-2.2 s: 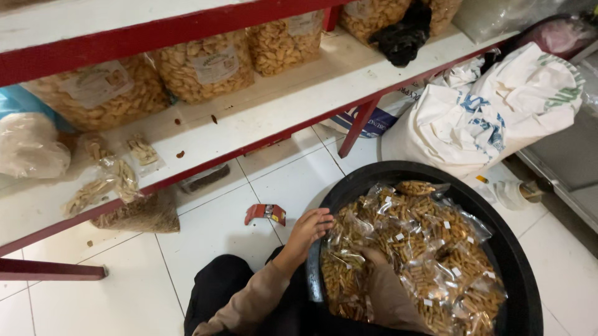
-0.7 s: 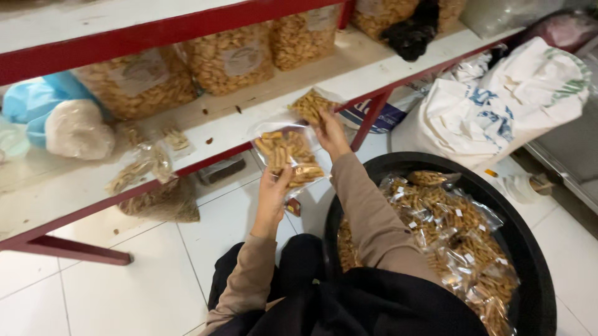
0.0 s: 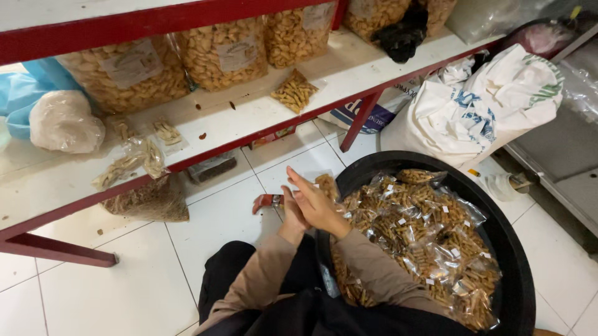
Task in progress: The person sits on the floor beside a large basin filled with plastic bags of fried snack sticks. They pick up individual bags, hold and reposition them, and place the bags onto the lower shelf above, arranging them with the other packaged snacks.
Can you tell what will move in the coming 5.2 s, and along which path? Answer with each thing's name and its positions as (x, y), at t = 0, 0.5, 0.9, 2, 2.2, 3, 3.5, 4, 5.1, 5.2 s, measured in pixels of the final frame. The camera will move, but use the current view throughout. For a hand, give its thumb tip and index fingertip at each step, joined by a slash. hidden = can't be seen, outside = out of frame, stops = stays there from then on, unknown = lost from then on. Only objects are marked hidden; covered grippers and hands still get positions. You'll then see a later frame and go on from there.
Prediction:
clear bag of snack sticks: (324, 189) (305, 165) (289, 167) hidden hidden hidden hidden hidden hidden hidden
clear bag of snack sticks: (294, 91) (294, 91) (294, 91) (294, 91) (294, 91) (313, 117) (300, 170) (299, 179) outside outside
left hand: (282, 179)/(304, 172) (305, 175)/(302, 168) (290, 168)/(293, 160) (252, 160)/(263, 157) (256, 164)/(267, 162) (288, 170)/(291, 166) (305, 173)/(302, 161) (277, 163)/(288, 156) (263, 159)/(278, 159) (260, 160)/(276, 159)
right hand: (299, 194)/(295, 171) (313, 188)/(323, 174) (302, 208)/(327, 158) unknown

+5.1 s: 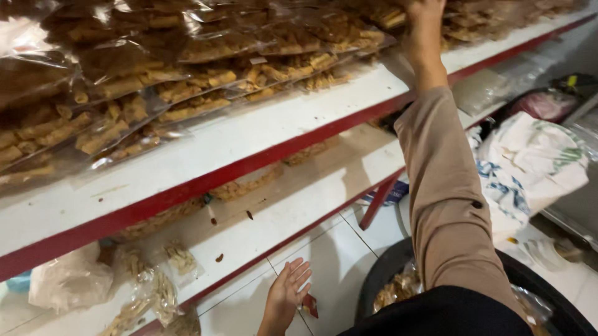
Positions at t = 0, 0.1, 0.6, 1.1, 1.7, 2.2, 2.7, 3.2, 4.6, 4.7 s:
clear bag of snack sticks: hidden hidden hidden (468, 293) (465, 312) (427, 297) (403, 304) (379, 327) outside outside
left hand: (285, 265)/(301, 261) (282, 266)/(298, 260) (305, 289)/(316, 284) (381, 306)/(392, 307) (407, 316)/(409, 311) (412, 300)/(407, 303) (363, 299)/(353, 285) (367, 314)/(362, 304) (326, 287)/(341, 270) (340, 291)/(346, 272)
right hand: (403, 25)/outside (391, 40)/(378, 2) (470, 229)/(494, 222) (456, 292)/(458, 272) (483, 313)/(479, 309) (468, 303)/(435, 288) (407, 313)/(398, 295) (404, 311)/(387, 305) (350, 321)/(352, 286) (362, 301)/(356, 278)

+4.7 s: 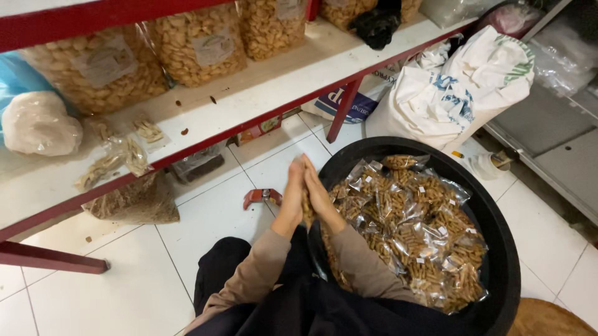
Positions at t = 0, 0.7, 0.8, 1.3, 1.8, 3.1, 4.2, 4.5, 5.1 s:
clear bag of snack sticks: (306, 201) (307, 203) (304, 201) (312, 207) (316, 114) outside hidden hidden hidden
clear bag of snack sticks: hidden hidden hidden hidden hidden hidden (399, 206) (374, 195) (379, 196)
left hand: (293, 166)/(301, 157) (301, 169)/(285, 156) (298, 167)/(296, 171) (293, 180)/(305, 181) (301, 112)/(311, 108) (251, 143)/(257, 146) (339, 227)/(342, 229) (348, 202)/(346, 202) (347, 195)/(342, 197)
right hand: (310, 170)/(308, 157) (333, 170)/(295, 163) (339, 168)/(305, 159) (337, 170)/(340, 159) (331, 135)/(325, 123) outside (377, 209)/(394, 194) (388, 204)/(386, 196) (389, 202)/(389, 201)

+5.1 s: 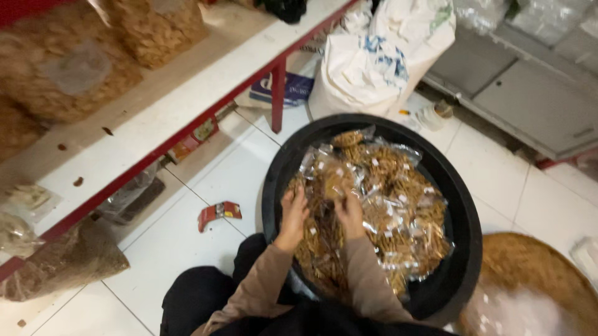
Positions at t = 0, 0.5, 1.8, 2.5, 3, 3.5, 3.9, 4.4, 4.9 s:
clear bag of snack sticks: (334, 179) (295, 190) (250, 36) (343, 6) (324, 12) (321, 23) (328, 11) outside outside
left hand: (300, 189)/(297, 190) (286, 182)/(294, 177) (217, 73)/(220, 62) outside outside outside outside outside outside
right hand: (344, 183)/(344, 182) (310, 199)/(310, 185) (266, 70)/(276, 34) (342, 38)/(371, 18) (328, 40)/(352, 20) (326, 50)/(347, 31) (328, 42)/(352, 20) outside outside

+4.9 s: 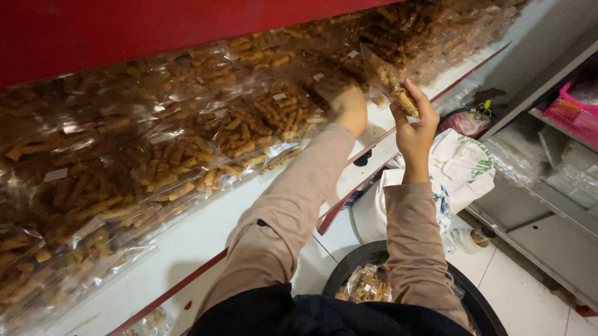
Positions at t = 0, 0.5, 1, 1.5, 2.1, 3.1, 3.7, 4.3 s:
clear bag of snack sticks: (389, 82) (338, 80) (340, 78) hidden hidden hidden hidden hidden
clear bag of snack sticks: hidden hidden hidden hidden outside (368, 331) (349, 334) outside
left hand: (343, 87)/(327, 76) (342, 112)/(335, 93) (361, 118)/(351, 104) (364, 260)/(357, 249) outside outside outside outside
right hand: (394, 104)/(406, 81) (338, 102)/(330, 69) (343, 107)/(344, 76) (404, 195)/(419, 184) outside outside outside outside

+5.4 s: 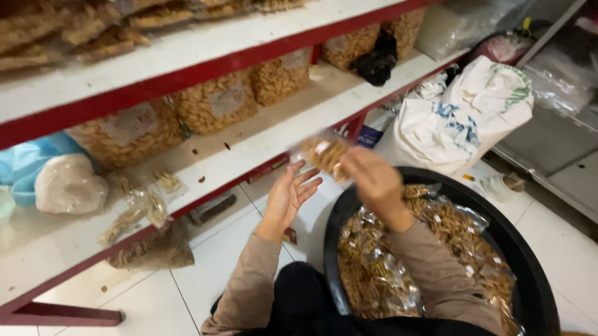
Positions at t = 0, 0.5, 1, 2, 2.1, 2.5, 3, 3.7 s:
clear bag of snack sticks: hidden hidden hidden (428, 271) (425, 269) (356, 210) (361, 207) (337, 210)
left hand: (289, 169)/(304, 166) (271, 187)/(281, 184) (276, 206)/(283, 203) (367, 246)/(364, 239) (375, 252)/(363, 229) (351, 206)/(345, 200) (331, 214)/(322, 212) (328, 212)/(323, 196)

